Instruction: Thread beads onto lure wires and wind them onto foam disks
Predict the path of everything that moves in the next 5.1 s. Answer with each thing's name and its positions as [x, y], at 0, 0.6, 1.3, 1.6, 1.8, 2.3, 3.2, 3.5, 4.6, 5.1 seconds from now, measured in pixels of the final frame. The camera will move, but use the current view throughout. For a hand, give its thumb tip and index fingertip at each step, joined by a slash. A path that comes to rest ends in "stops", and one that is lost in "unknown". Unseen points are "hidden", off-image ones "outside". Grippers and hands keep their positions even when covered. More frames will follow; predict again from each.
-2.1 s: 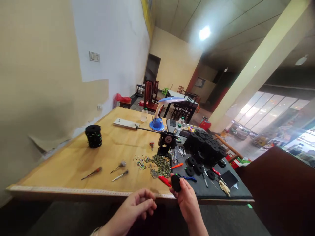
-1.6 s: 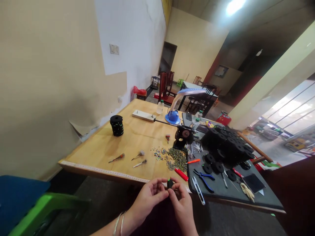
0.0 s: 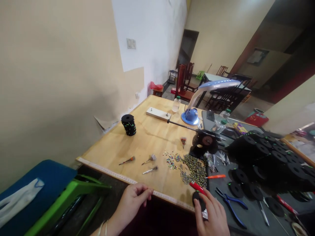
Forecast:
wire bundle with orange beads: [129, 160] [129, 160] [129, 160] [129, 160] [129, 160] [130, 159] [156, 199] [157, 199] [151, 204] [152, 209]
left hand: [154, 189]/[151, 199] [158, 188]/[158, 194] [166, 195]/[164, 202] [163, 194]/[163, 202] [158, 191]/[158, 199] [128, 161]/[133, 157] [164, 204]/[158, 206] [164, 203]/[159, 206] [160, 204]/[158, 209] [159, 207]/[160, 212]
right hand: [193, 202]/[195, 194] [159, 196]/[159, 205] [164, 202]/[161, 206] [163, 199]/[161, 189] [159, 198]/[158, 203] [167, 196]/[165, 202] [163, 198]/[162, 204] [163, 198]/[163, 204] [164, 205]/[163, 216] [164, 205]/[163, 217]

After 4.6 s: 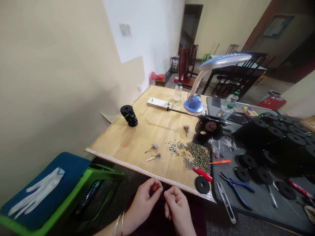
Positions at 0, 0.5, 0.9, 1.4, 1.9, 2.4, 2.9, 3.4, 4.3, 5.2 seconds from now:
wire bundle with orange beads: [155, 187] [156, 192] [159, 195] [158, 195] [156, 183] [149, 171] [156, 184] [154, 184] hidden [136, 149]
white-stemmed wire bundle with dark beads: [155, 157] [155, 157] [155, 157] [155, 157] [155, 157] [155, 157] [155, 157] [155, 157] [155, 157] [165, 186]
left hand: [163, 188]/[161, 192] [162, 190]/[163, 195] [163, 194]/[165, 200] [162, 195]/[165, 198] [165, 187]/[167, 186] [155, 173]/[158, 174] [169, 188]/[167, 190] [165, 184]/[162, 191] [145, 154]/[146, 147] [169, 181]/[164, 184]
right hand: [167, 189]/[167, 198] [167, 189]/[167, 199] [167, 188]/[166, 195] [172, 185]/[171, 191] [168, 189]/[170, 194] [176, 192]/[178, 197] [173, 196]/[173, 203] [168, 188]/[170, 173] [170, 178]/[168, 183] [175, 180]/[173, 186]

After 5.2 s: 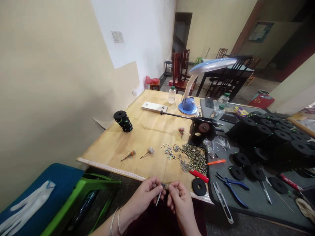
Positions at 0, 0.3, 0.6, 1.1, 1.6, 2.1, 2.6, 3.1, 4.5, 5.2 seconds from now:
white-stemmed wire bundle with dark beads: [161, 191] [163, 186] [162, 188] [164, 190] [161, 194] [162, 191] [164, 188] [159, 197] [158, 207] [158, 206]
left hand: [165, 185]/[160, 189] [165, 187]/[161, 192] [164, 189]/[162, 196] [168, 190]/[162, 188] [168, 191]/[163, 192] [167, 192]/[162, 194] [169, 191]/[165, 189] [165, 192]/[162, 195] [164, 201]/[161, 203] [164, 202]/[161, 205]
right hand: [170, 184]/[169, 190] [166, 186]/[166, 192] [165, 187]/[165, 192] [168, 186]/[168, 193] [168, 186]/[167, 193] [164, 189]/[164, 194] [167, 185]/[168, 192] [168, 194]/[167, 196] [160, 205]/[163, 217] [163, 202]/[165, 213]

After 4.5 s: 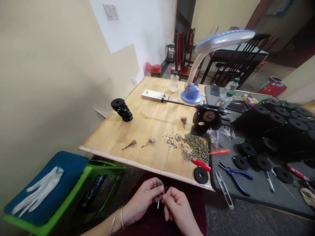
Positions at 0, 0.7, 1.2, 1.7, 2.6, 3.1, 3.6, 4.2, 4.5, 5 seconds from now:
white-stemmed wire bundle with dark beads: [160, 193] [160, 192] [161, 190] [162, 189] [163, 186] [160, 185] [154, 174] [154, 184] [156, 178] [159, 164]
left hand: [166, 188]/[163, 190] [166, 189]/[163, 192] [167, 191]/[164, 195] [169, 195]/[164, 192] [168, 190]/[166, 193] [168, 188]/[167, 190] [160, 174]/[161, 175] [168, 181]/[166, 183] [168, 178]/[165, 183] [166, 165]/[165, 166]
right hand: [162, 192]/[164, 202] [164, 189]/[167, 198] [166, 185]/[168, 191] [171, 182]/[171, 189] [171, 182]/[172, 189] [170, 183]/[170, 188] [171, 192]/[173, 197] [171, 188]/[173, 196] [178, 182]/[175, 176] [175, 177]/[176, 184]

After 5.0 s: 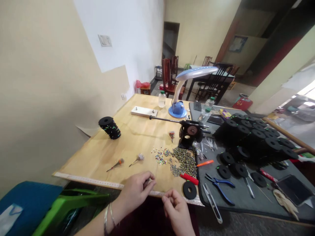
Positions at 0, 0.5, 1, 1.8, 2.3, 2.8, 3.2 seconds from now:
white-stemmed wire bundle with dark beads: [147, 182] [146, 163] [149, 166] stops
left hand: [154, 183]/[154, 184] [166, 167]/[168, 169] [167, 165]/[170, 168] [161, 188]/[160, 192] [158, 192]/[158, 197] stops
right hand: [163, 195]/[165, 203] [176, 195]/[174, 201] [177, 195]/[175, 201] [169, 197]/[165, 204] [161, 202]/[160, 211] [158, 200]/[159, 210] [158, 199]/[158, 209]

